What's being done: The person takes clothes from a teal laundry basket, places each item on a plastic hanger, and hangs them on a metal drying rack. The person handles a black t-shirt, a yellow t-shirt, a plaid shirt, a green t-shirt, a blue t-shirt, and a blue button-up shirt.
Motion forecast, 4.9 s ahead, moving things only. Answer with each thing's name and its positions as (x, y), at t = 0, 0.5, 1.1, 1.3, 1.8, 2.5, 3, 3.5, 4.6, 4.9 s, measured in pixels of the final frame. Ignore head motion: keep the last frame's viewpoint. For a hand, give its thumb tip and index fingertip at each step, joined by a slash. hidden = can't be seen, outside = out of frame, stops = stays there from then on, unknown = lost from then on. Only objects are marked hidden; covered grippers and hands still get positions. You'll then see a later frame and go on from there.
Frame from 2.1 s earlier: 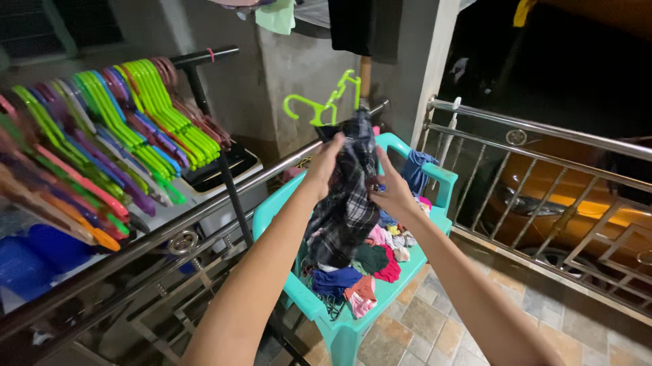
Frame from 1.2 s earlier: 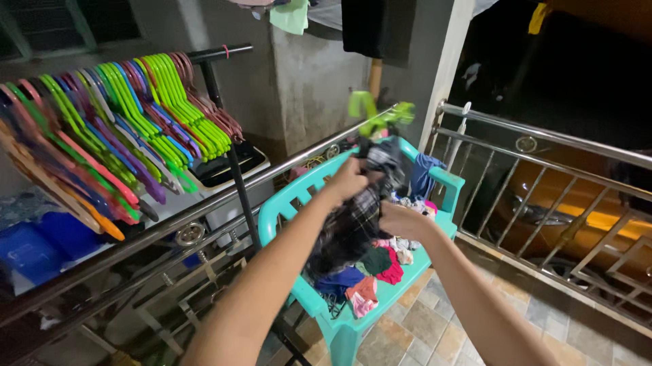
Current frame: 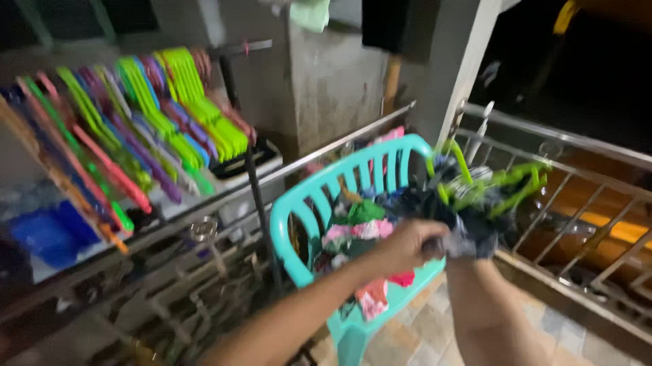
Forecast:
dark plaid shirt: (458, 213) (373, 247) (411, 233) (400, 223) (340, 234) (321, 250) (313, 277) (349, 243) (290, 315) (323, 348)
lime green plastic hanger: (484, 181) (380, 172) (362, 164) (370, 157) (394, 132) (387, 167) (375, 191) (345, 179) (293, 229) (300, 268)
left hand: (439, 247)/(448, 238) (357, 214)/(349, 213) (322, 195)/(323, 178) (337, 196)/(334, 174) (366, 170)/(357, 171) (348, 180)/(339, 185) (323, 194)/(302, 200) (293, 203)/(289, 199) (228, 233)/(227, 227) (195, 213)/(201, 206)
right hand: (426, 201)/(427, 197) (455, 202)/(459, 196) (549, 214)/(553, 209) (570, 200)/(585, 196) (365, 202)/(367, 194) (354, 235)/(349, 225) (359, 261)/(366, 246) (397, 145)/(411, 154) (333, 233)/(337, 221) (344, 265)/(338, 247)

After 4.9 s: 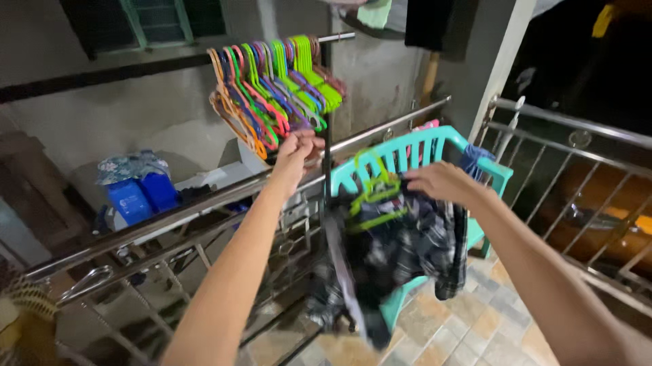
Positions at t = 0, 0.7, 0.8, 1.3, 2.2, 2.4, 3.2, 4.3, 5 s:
dark plaid shirt: (392, 249) (381, 221) (381, 220) (396, 193) (381, 209) (380, 200) (366, 180) (358, 208) (238, 230)
lime green plastic hanger: (377, 193) (387, 166) (391, 160) (386, 135) (366, 123) (367, 114) (363, 98) (345, 127) (200, 129)
left hand: (310, 148)/(313, 144) (351, 140)/(349, 150) (355, 143)/(351, 153) (383, 154)/(367, 161) (328, 134)/(326, 125) (335, 127)/(329, 120) (332, 115)/(328, 103) (311, 148)/(310, 140) (131, 322)/(110, 307)
right hand: (411, 189)/(405, 181) (417, 171)/(416, 163) (421, 164)/(424, 161) (413, 145)/(416, 140) (456, 146)/(454, 149) (447, 153)/(462, 143) (416, 205)/(418, 192) (368, 149)/(370, 143) (214, 147)/(229, 137)

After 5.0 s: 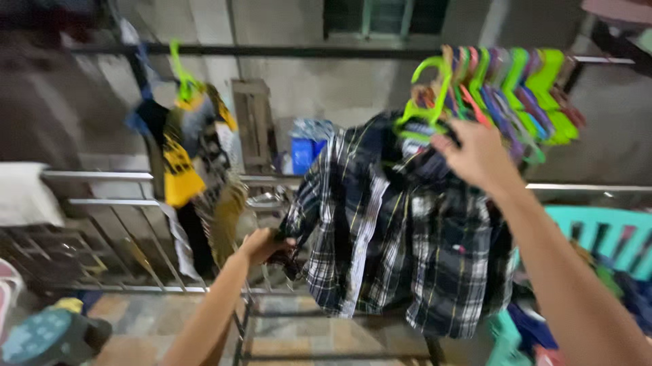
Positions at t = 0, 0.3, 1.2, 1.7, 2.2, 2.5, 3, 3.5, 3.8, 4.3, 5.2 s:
dark plaid shirt: (402, 224) (330, 196) (243, 193) hidden hidden hidden hidden hidden hidden hidden (242, 159)
lime green plastic hanger: (423, 120) (303, 114) (216, 70) hidden hidden hidden hidden hidden hidden hidden hidden
green shark-print t-shirt: hidden hidden hidden (595, 282) (595, 282) (595, 282) (571, 294) (632, 265) outside outside (499, 266)
left hand: (289, 249)/(281, 230) (268, 145)/(261, 129) (231, 92)/(233, 90) (461, 180)/(465, 156) (634, 276)/(635, 257) (624, 274)/(625, 266) (564, 290)/(549, 279) (634, 250)/(623, 240) outside outside (485, 203)/(492, 198)
right hand: (429, 141)/(444, 136) (331, 128)/(330, 116) (236, 103)/(233, 107) (457, 184)/(466, 152) outside outside outside/(646, 307) (635, 287)/outside outside outside (558, 220)/(555, 216)

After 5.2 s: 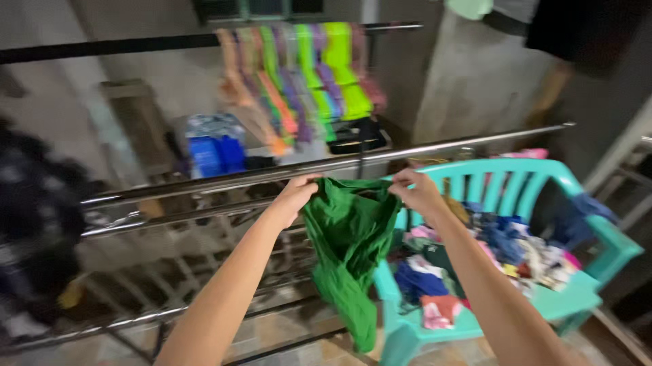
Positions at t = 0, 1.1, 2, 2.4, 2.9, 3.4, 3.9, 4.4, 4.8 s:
green shark-print t-shirt: (348, 244) (234, 272) (274, 235) (278, 242) (291, 255) (268, 255) (251, 273) (255, 247) (268, 257)
left hand: (321, 189)/(331, 181) (223, 273)/(229, 269) (259, 218)/(267, 213) (257, 224)/(267, 217) (255, 247)/(272, 227) (245, 217)/(243, 212) (228, 213)/(240, 212) (226, 192)/(233, 176) (232, 185)/(236, 190)
right hand: (391, 191)/(391, 187) (250, 212)/(245, 215) (290, 211)/(270, 200) (311, 248)/(302, 242) (335, 258)/(333, 246) (299, 239)/(291, 216) (276, 259)/(261, 240) (280, 195)/(267, 192) (302, 220)/(303, 221)

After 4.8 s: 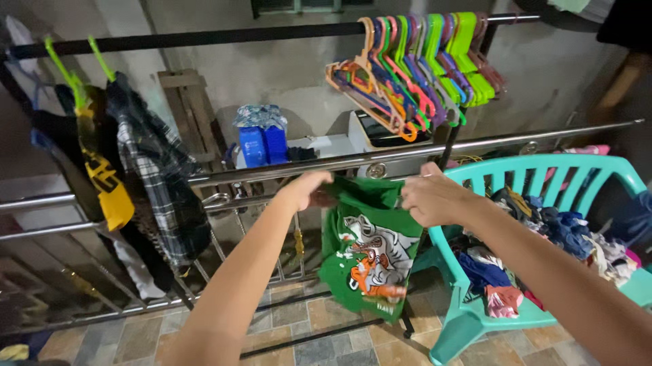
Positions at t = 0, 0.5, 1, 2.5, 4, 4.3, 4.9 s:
green shark-print t-shirt: (370, 244) (399, 242) (452, 239) (504, 197) (411, 230) (299, 222) (226, 160)
dusty pink plastic hanger: hidden hidden (494, 78) (580, 163) (372, 142) (288, 118) (209, 80)
left hand: (329, 174)/(332, 179) (369, 179)/(367, 163) (428, 173)/(433, 184) (476, 142)/(488, 139) (348, 167)/(332, 160) (258, 135)/(248, 129) (180, 98)/(173, 93)
right hand: (416, 208)/(414, 210) (457, 216)/(453, 207) (511, 163)/(504, 162) (555, 170)/(556, 170) (400, 141)/(394, 130) (335, 122)/(339, 121) (255, 87)/(263, 86)

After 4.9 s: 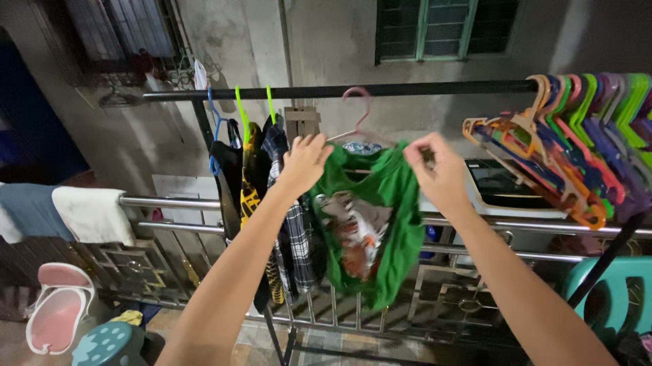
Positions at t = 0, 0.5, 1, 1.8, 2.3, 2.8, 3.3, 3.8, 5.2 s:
green shark-print t-shirt: (367, 219) (369, 238) (352, 232) (299, 209) hidden hidden hidden hidden hidden
left hand: (328, 149)/(322, 144) (331, 151)/(326, 146) (318, 143)/(314, 135) (350, 138)/(338, 119) (641, 331)/(635, 309) outside outside outside outside
right hand: (408, 151)/(414, 151) (427, 154)/(440, 152) (369, 138)/(358, 118) (344, 146)/(345, 134) (631, 346)/(640, 318) outside outside outside outside

